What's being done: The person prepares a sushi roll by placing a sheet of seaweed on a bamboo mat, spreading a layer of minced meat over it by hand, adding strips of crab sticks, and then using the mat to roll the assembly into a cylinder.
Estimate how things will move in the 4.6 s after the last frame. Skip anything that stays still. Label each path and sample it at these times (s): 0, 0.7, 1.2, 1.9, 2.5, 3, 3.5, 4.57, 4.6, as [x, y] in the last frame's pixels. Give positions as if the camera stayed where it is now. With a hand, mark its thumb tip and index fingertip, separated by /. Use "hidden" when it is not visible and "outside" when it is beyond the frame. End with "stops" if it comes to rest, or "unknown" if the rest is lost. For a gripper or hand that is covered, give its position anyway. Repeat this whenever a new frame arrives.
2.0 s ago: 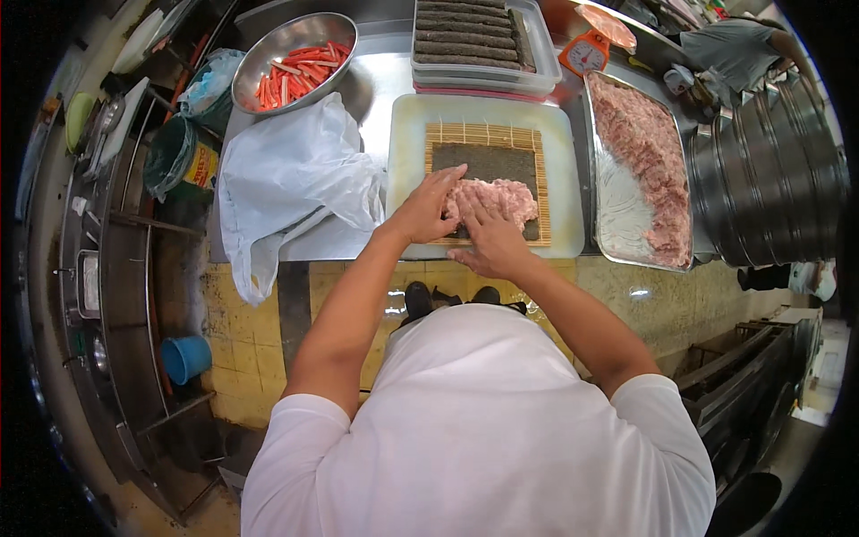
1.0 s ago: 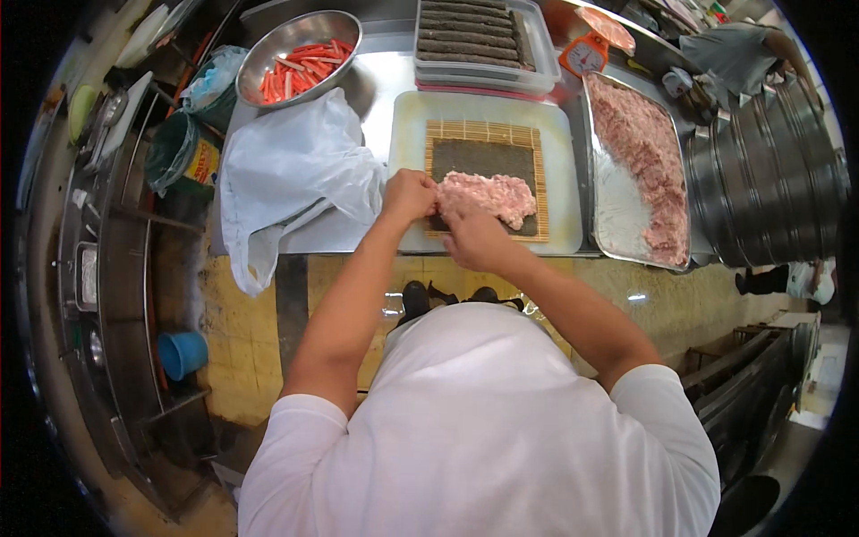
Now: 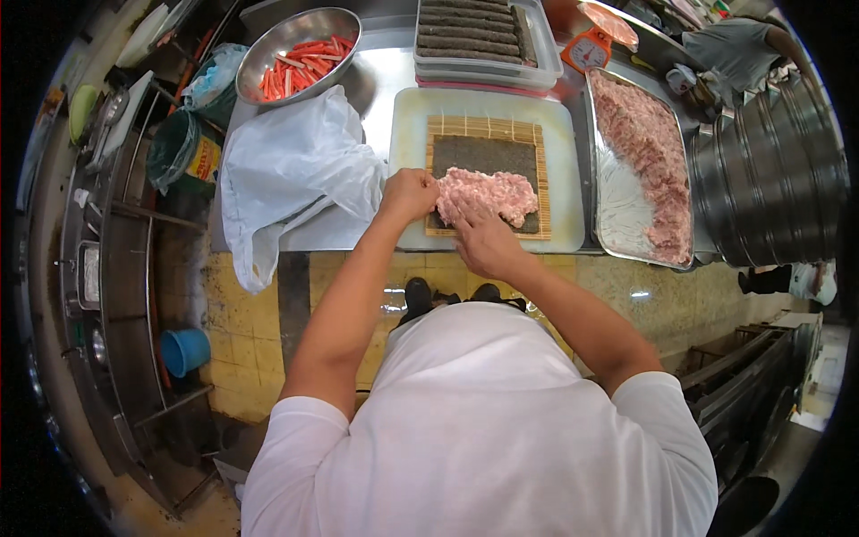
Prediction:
left hand: [434, 189]/[434, 193] [446, 217]/[435, 188] [449, 216]/[437, 189] [443, 219]/[431, 187] [444, 225]/[433, 187] [442, 221]/[433, 189] [441, 222]/[432, 187] [433, 211]/[428, 188] [434, 211]/[428, 187]
right hand: [460, 239]/[456, 204] [459, 215]/[453, 181] [501, 235]/[498, 192] [517, 220]/[528, 173] [514, 223]/[532, 182] [472, 229]/[481, 189] [486, 221]/[480, 211] [463, 241]/[465, 198] [468, 241]/[470, 198]

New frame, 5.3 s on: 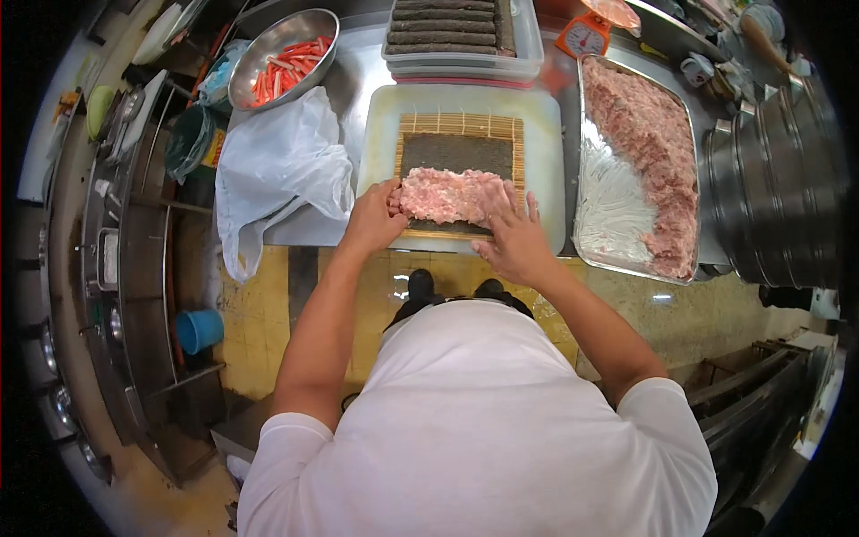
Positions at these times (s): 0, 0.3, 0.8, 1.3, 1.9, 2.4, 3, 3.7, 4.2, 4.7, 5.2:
red and white crab stick: hidden hidden hidden hidden hidden hidden [459, 154] [479, 195] [486, 201] [491, 204] [489, 207]
left hand: [401, 215]/[397, 185] [392, 211]/[391, 180] [349, 110]/[344, 97] [291, 83]/[292, 83] [292, 84]/[292, 83] [287, 67]/[281, 69] [441, 152]/[438, 151] [458, 192]/[458, 185] [466, 199]/[467, 196] [366, 65]/[372, 57] [325, 58]/[327, 55]
right hand: [478, 241]/[484, 193] [470, 236]/[480, 188] [475, 232]/[487, 184] [474, 224]/[513, 190] [474, 225]/[497, 189] [455, 232]/[483, 192] [459, 154]/[460, 145] [498, 195]/[500, 187] [505, 202]/[507, 195] [519, 207]/[522, 196] [520, 247]/[527, 241]

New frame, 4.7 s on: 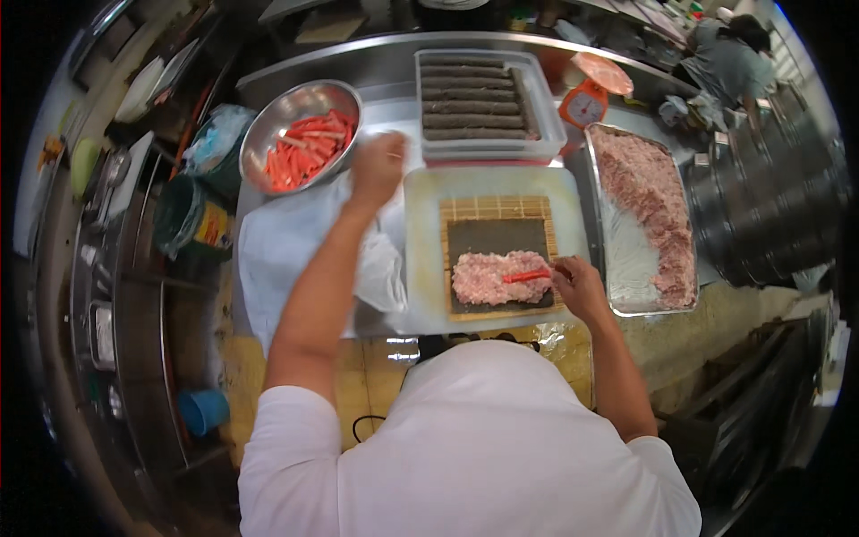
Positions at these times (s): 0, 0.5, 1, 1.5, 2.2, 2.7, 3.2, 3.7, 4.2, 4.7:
bamboo rolling mat: [501, 256] [501, 256] [501, 256] [501, 256] [501, 256] [501, 256] [501, 256] [498, 252] [494, 234] [492, 231]
dark seaweed sheet: [499, 252] [499, 252] [499, 252] [499, 252] [499, 252] [499, 252] [499, 252] [498, 251] [493, 231] [494, 229]
red and white crab stick: hidden hidden [333, 133] [465, 199] [477, 273] [488, 272] [478, 273] [476, 273] hidden hidden
left hand: [400, 149]/[403, 140] [335, 134]/[336, 130] [324, 133]/[323, 132] [441, 186]/[436, 185] [465, 274]/[466, 270] [495, 303]/[478, 248] [460, 310]/[451, 287] [453, 310]/[458, 300] [481, 276]/[491, 258] [485, 267]/[487, 242]
right hand: [554, 275]/[554, 265] [557, 309]/[561, 302] [537, 284]/[540, 279] [500, 226]/[490, 216] [492, 269]/[490, 269] [529, 297]/[527, 243] [545, 275]/[539, 242] [515, 303]/[513, 250] [511, 263]/[513, 241] [507, 269]/[508, 239]

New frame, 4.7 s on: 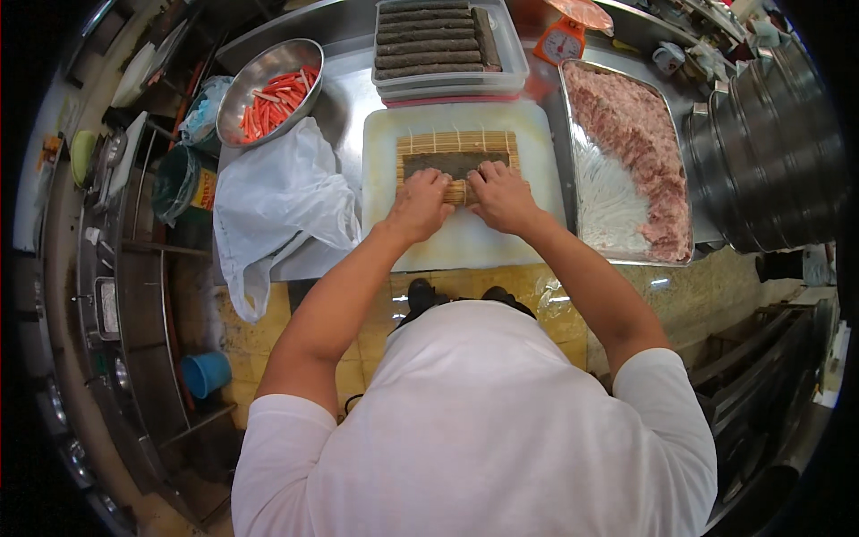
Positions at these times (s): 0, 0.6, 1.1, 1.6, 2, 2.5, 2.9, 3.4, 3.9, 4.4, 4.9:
left hand: [448, 207]/[450, 180] [440, 203]/[443, 184] [436, 203]/[443, 186] [455, 199]/[459, 182] [459, 188]/[460, 175] [447, 197]/[451, 180] [453, 198]/[452, 184] [459, 192]/[455, 177] [451, 197]/[455, 178] [461, 195]/[457, 179] [456, 185]/[456, 171]
right hand: [474, 209]/[473, 178] [474, 197]/[472, 184] [471, 201]/[473, 182] [477, 201]/[476, 181] [481, 201]/[482, 177] [477, 200]/[481, 174] [485, 206]/[491, 178] [490, 201]/[493, 175] [478, 203]/[478, 177] [473, 202]/[475, 178] [466, 202]/[472, 177]

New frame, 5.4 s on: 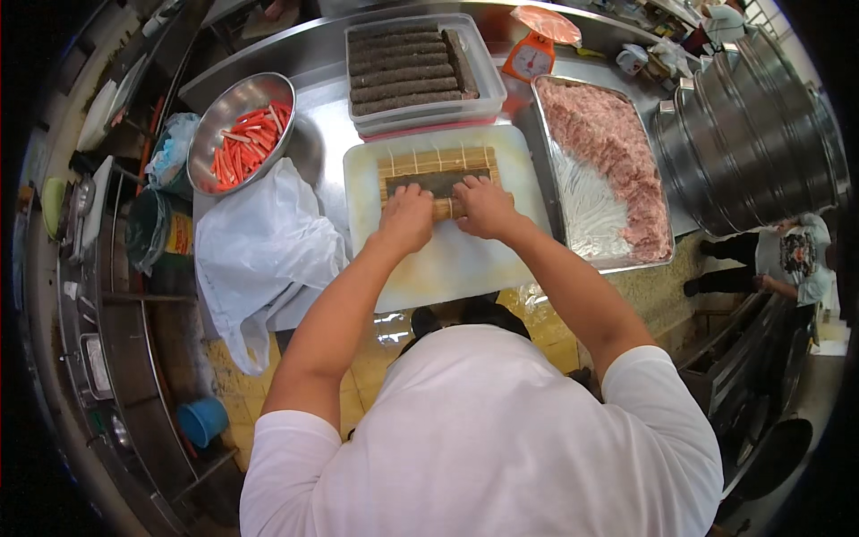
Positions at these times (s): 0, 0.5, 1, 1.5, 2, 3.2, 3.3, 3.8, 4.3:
left hand: [424, 223]/[424, 202] [438, 221]/[435, 194] [434, 220]/[433, 195] [425, 229]/[423, 206] [430, 229]/[431, 208] [408, 237]/[406, 213] [413, 236]/[412, 214] [402, 239]/[397, 221] [412, 234]/[398, 216]
right hand: [462, 222]/[461, 197] [455, 221]/[455, 191] [453, 226]/[454, 193] [450, 224]/[449, 196] [456, 224]/[453, 202] [460, 233]/[458, 203] [455, 233]/[454, 202] [488, 234]/[491, 203] [489, 200]/[504, 207]

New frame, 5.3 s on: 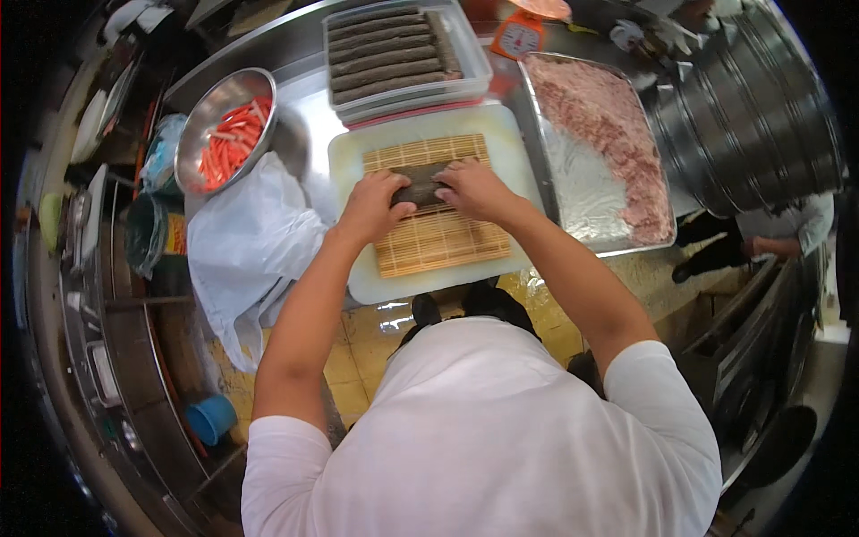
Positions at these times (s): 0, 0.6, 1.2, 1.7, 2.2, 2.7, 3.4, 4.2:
small pinch of minced meat: hidden hidden [584, 193] [602, 206] [593, 224] [574, 226] [557, 224] [546, 181]
left hand: [414, 206]/[407, 187] [394, 203]/[381, 180] [397, 202]/[384, 182] [398, 203]/[388, 183] [398, 203]/[386, 185] [397, 201]/[387, 183] [389, 197]/[380, 180] [372, 205]/[362, 189]
right hand: [439, 202]/[438, 181] [628, 136]/[631, 125] [585, 178]/[592, 171] [608, 183]/[614, 178] [599, 192]/[611, 188] [569, 225]/[575, 224] [554, 229]/[557, 231] [538, 166]/[536, 170]

